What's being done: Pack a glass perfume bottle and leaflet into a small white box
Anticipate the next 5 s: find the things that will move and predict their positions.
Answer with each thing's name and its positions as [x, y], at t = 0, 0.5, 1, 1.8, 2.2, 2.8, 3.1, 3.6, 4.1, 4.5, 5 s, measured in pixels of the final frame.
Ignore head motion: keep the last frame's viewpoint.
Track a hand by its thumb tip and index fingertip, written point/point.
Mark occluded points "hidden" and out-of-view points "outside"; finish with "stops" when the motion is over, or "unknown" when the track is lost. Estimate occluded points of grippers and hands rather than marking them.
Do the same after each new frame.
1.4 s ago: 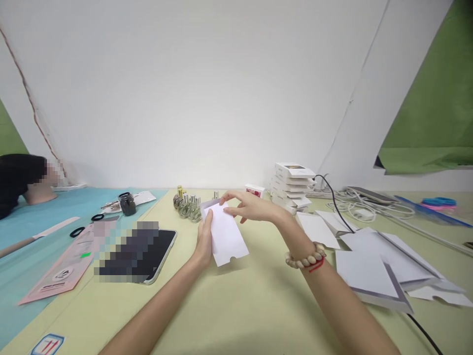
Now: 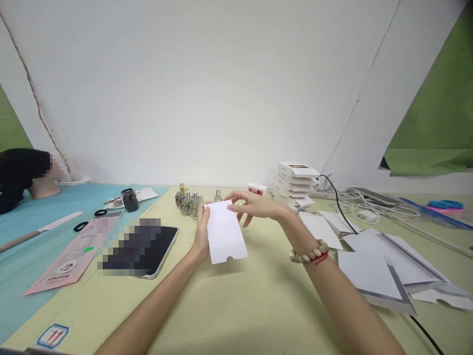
small white printed box: [230, 236] [230, 236] [230, 236] [232, 238] [235, 246] [239, 248] [229, 233] [225, 244] stops
white folding cardboard insert: [225, 232] [220, 227] [214, 224] [241, 178] [247, 174] [247, 174] [245, 178] [227, 200] [230, 205] [227, 204] [221, 209]
left hand: [212, 207]/[215, 205] [212, 211]/[223, 213] [220, 219]/[220, 224] [237, 239]/[234, 232] [240, 252]/[230, 224] [235, 228]/[218, 212] [223, 222]/[212, 207] [222, 213]/[222, 208] [223, 214]/[219, 205] [216, 208]/[218, 202] [201, 204]/[219, 202]
right hand: [230, 207]/[226, 205] [230, 202]/[226, 205] [222, 236]/[209, 208] [239, 184]/[241, 177] [250, 169]/[248, 172] [256, 164]/[248, 170] [254, 166]/[248, 168] [229, 199]/[228, 191] [227, 212]/[221, 205] [225, 215]/[216, 206] [228, 225]/[213, 211]

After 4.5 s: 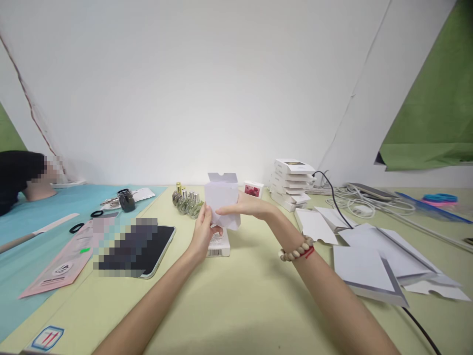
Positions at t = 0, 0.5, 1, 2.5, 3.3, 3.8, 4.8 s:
small white printed box: [220, 243] [220, 243] [220, 243] [220, 243] [216, 239] [219, 234] [223, 227]
white folding cardboard insert: [222, 202] [217, 207] [214, 207] [209, 208] [225, 198] [228, 188] [226, 202]
left hand: [211, 205]/[213, 200] [196, 202]/[215, 200] [195, 201]/[206, 200] [198, 200]/[205, 197] [221, 220]/[208, 211] [226, 227]/[210, 211] [227, 229]/[209, 211]
right hand: [219, 213]/[211, 204] [222, 223]/[208, 209] [216, 207]/[209, 188] [216, 213]/[196, 192] [232, 201]/[219, 187] [235, 191]/[226, 175] [232, 203]/[211, 188]

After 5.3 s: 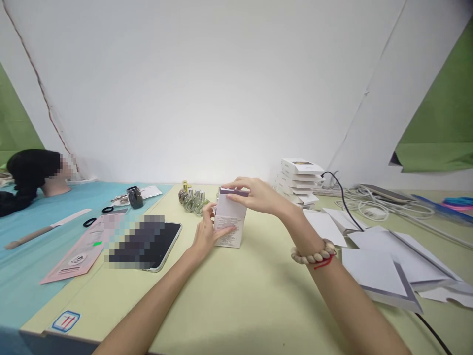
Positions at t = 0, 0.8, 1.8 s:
left hand: [232, 228]/[215, 206] [226, 222]/[224, 213] [237, 233]/[225, 214]
right hand: [230, 196]/[222, 190] [231, 206]/[231, 207] [242, 176]/[238, 176]

